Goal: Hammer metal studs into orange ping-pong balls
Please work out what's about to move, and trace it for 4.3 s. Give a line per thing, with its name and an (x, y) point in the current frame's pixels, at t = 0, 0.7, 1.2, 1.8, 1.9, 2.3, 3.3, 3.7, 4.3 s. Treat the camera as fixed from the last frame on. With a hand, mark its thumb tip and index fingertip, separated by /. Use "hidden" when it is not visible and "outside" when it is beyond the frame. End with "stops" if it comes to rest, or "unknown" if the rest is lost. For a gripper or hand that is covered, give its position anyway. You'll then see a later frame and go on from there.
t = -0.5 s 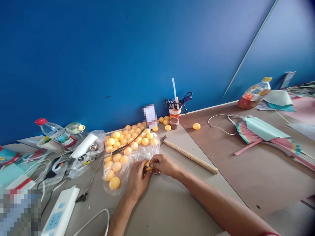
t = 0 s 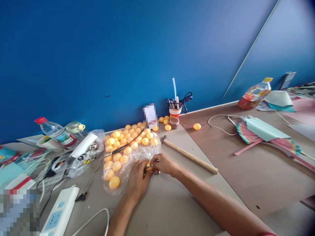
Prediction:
wooden-handled hammer: (188, 155) (188, 155) (188, 156) (173, 164) (173, 164) (175, 166) stops
right hand: (154, 167)/(152, 168) (157, 156)/(157, 157) (171, 146)/(171, 146) (155, 160)/(155, 160) (155, 159)/(154, 160) (157, 160)/(158, 163) (157, 161)/(158, 163) stops

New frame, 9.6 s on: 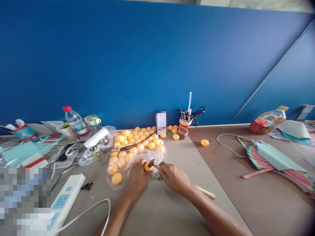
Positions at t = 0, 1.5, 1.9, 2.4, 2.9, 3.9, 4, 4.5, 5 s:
wooden-handled hammer: (181, 179) (190, 171) stops
small metal stud: hidden hidden (159, 171) (156, 164) (156, 164) (156, 167) stops
right hand: (161, 170)/(161, 172) (166, 179)/(165, 177) (162, 173)/(162, 175) (158, 167)/(158, 169) (158, 167)/(157, 168) (158, 169)/(156, 170) (158, 169)/(156, 170) (158, 169)/(156, 169) (157, 169)/(154, 169)

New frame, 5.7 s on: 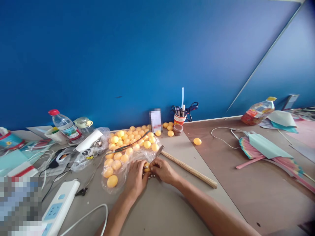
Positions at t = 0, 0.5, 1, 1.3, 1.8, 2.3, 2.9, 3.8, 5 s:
small metal stud: hidden hidden hidden hidden hidden hidden hidden (155, 171) (152, 164)
right hand: (153, 169)/(151, 170) (152, 168)/(151, 169) (152, 168)/(151, 169) (151, 168)/(151, 169) (151, 168)/(150, 169) (151, 166)/(151, 169) (152, 166)/(152, 168) (160, 174)/(156, 173) (153, 166)/(152, 165)

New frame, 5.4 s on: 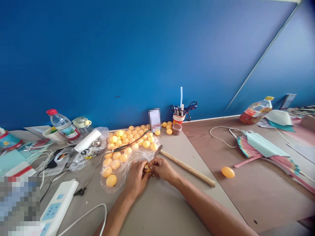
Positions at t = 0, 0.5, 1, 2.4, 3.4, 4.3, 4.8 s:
right hand: (151, 169)/(150, 168) (150, 170)/(150, 170) (152, 170)/(151, 170) (156, 165)/(154, 170) (156, 167)/(154, 170) (151, 169)/(151, 169) (152, 170)/(151, 171)

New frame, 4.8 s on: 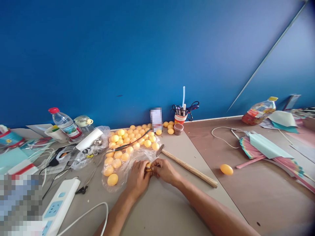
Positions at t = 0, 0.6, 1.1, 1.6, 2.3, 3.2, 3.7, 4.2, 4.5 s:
left hand: (148, 170)/(151, 164) (147, 168)/(150, 164) (146, 167)/(147, 158) (146, 168)/(149, 160) (147, 169)/(150, 161) (149, 169)/(151, 162) (150, 169)/(152, 163) (148, 170)/(151, 164) (147, 168)/(148, 162)

